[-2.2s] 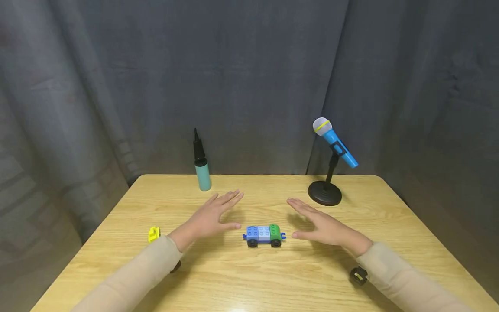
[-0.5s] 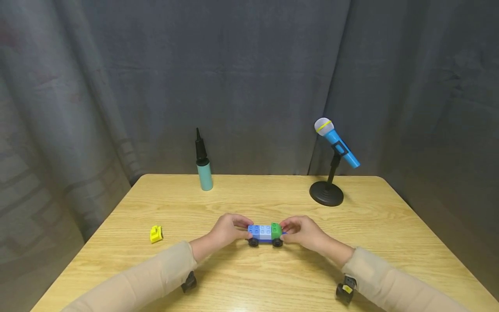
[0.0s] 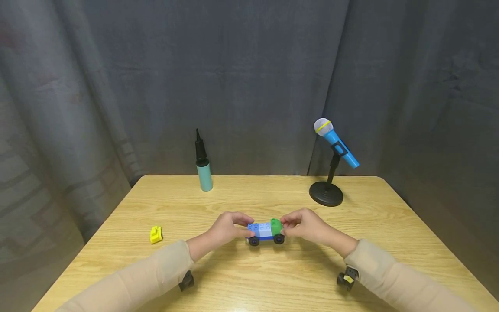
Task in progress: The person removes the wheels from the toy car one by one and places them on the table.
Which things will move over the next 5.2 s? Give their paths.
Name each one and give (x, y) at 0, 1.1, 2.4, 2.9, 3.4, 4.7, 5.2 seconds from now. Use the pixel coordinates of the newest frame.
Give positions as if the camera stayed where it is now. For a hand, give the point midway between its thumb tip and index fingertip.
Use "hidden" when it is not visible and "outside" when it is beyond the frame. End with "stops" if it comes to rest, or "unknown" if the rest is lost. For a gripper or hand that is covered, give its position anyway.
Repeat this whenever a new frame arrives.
blue and green toy block car: (265, 231) (260, 225) (260, 208) (261, 208) (260, 208) (249, 207) (249, 208)
black toy wheel: (279, 238) (274, 228) (271, 202) (271, 200) (270, 201) (269, 196) (277, 196)
black toy wheel: (253, 241) (250, 239) (256, 223) (258, 223) (257, 225) (245, 222) (245, 224)
left hand: (257, 230) (269, 230) (265, 209) (268, 209) (266, 211) (255, 209) (254, 210)
right hand: (284, 230) (277, 218) (273, 213) (273, 210) (271, 211) (273, 202) (282, 199)

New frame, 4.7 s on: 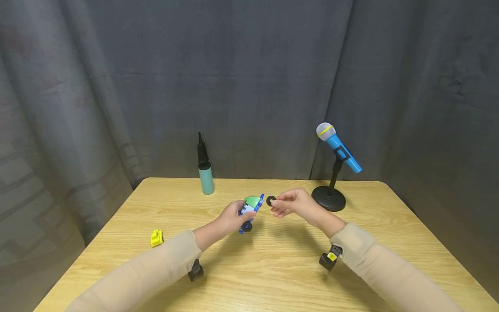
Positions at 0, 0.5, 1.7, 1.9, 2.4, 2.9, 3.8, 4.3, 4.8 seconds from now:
black toy wheel: (271, 200) (279, 200) (286, 210) stops
right hand: (275, 206) (284, 203) (297, 208) (297, 208) (295, 203) (286, 202) (263, 222) (252, 232) (250, 234)

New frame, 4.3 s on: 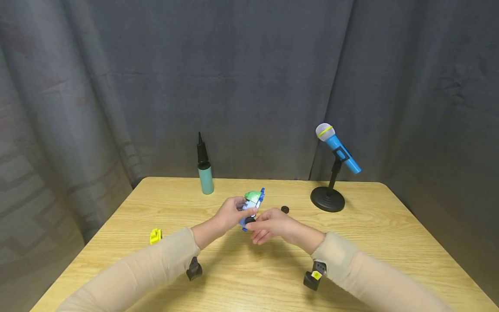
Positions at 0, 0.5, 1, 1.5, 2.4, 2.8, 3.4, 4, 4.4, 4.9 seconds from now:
blue and green toy block car: (251, 206) (250, 208) (250, 210) (252, 210) (243, 209) stops
black toy wheel: (249, 221) (248, 222) (248, 224) (250, 226) (256, 224) (263, 209) (271, 206) (273, 208) stops
left hand: (257, 208) (255, 211) (257, 215) (258, 216) (249, 210) stops
right hand: (251, 232) (249, 234) (249, 237) (252, 240) (262, 227) (268, 211) (277, 205) (279, 208) (280, 208) (279, 198)

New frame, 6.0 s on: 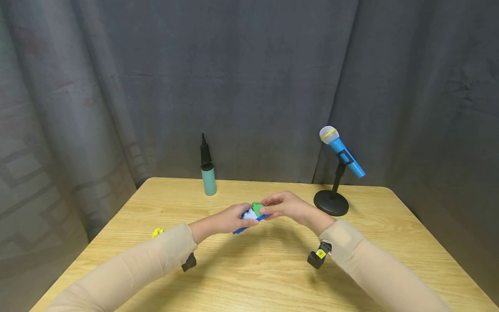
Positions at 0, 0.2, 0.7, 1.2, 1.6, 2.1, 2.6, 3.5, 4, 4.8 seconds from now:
blue and green toy block car: (252, 215) (252, 214) (258, 203) (256, 203) (255, 207) (258, 211) (262, 218) (250, 221) (247, 223) (251, 220)
black toy wheel: hidden hidden hidden hidden hidden hidden (269, 210) (265, 217) (262, 220) (262, 214)
black toy wheel: hidden hidden hidden hidden hidden hidden (273, 231) (245, 236) (240, 238) (244, 234)
left hand: (260, 219) (260, 218) (250, 205) (258, 207) (255, 208) (257, 210) (262, 214) (257, 218) (257, 224) (258, 220)
right hand: (263, 209) (264, 210) (275, 200) (273, 205) (270, 211) (273, 200) (263, 199) (262, 208) (259, 210) (269, 222)

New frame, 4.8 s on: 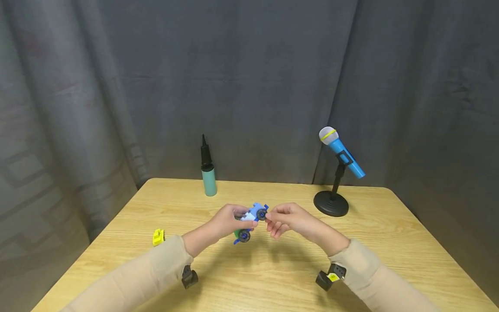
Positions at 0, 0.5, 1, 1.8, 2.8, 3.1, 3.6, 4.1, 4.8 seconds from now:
black toy wheel: (261, 214) (264, 210) (264, 210) (263, 213) (263, 197) (262, 203) (261, 208) (260, 213) (259, 212)
left hand: (257, 221) (260, 217) (261, 216) (260, 220) (251, 212) (253, 214) (254, 213) (253, 213) (256, 220)
right hand: (269, 223) (266, 219) (265, 219) (265, 222) (268, 199) (267, 202) (265, 207) (265, 209) (268, 211)

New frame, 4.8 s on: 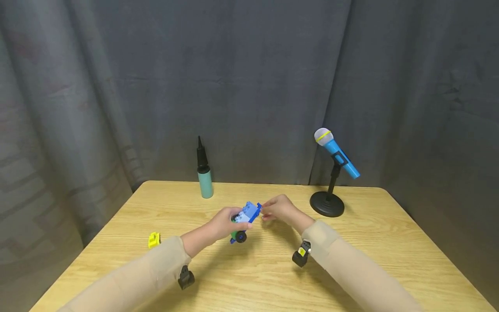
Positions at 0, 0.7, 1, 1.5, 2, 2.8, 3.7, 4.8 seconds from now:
blue and green toy block car: (243, 219) (242, 210) (243, 211) (245, 211) (246, 211) (243, 211) (238, 206) (237, 207)
black toy wheel: (241, 237) (240, 225) (243, 224) (245, 224) (245, 224) (243, 226) (251, 213) hidden
left hand: (253, 221) (247, 210) (250, 210) (252, 212) (254, 213) (250, 212) (244, 204) (244, 204)
right hand: (264, 212) (250, 229) (247, 234) (247, 234) (247, 236) (245, 239) (254, 218) (243, 210)

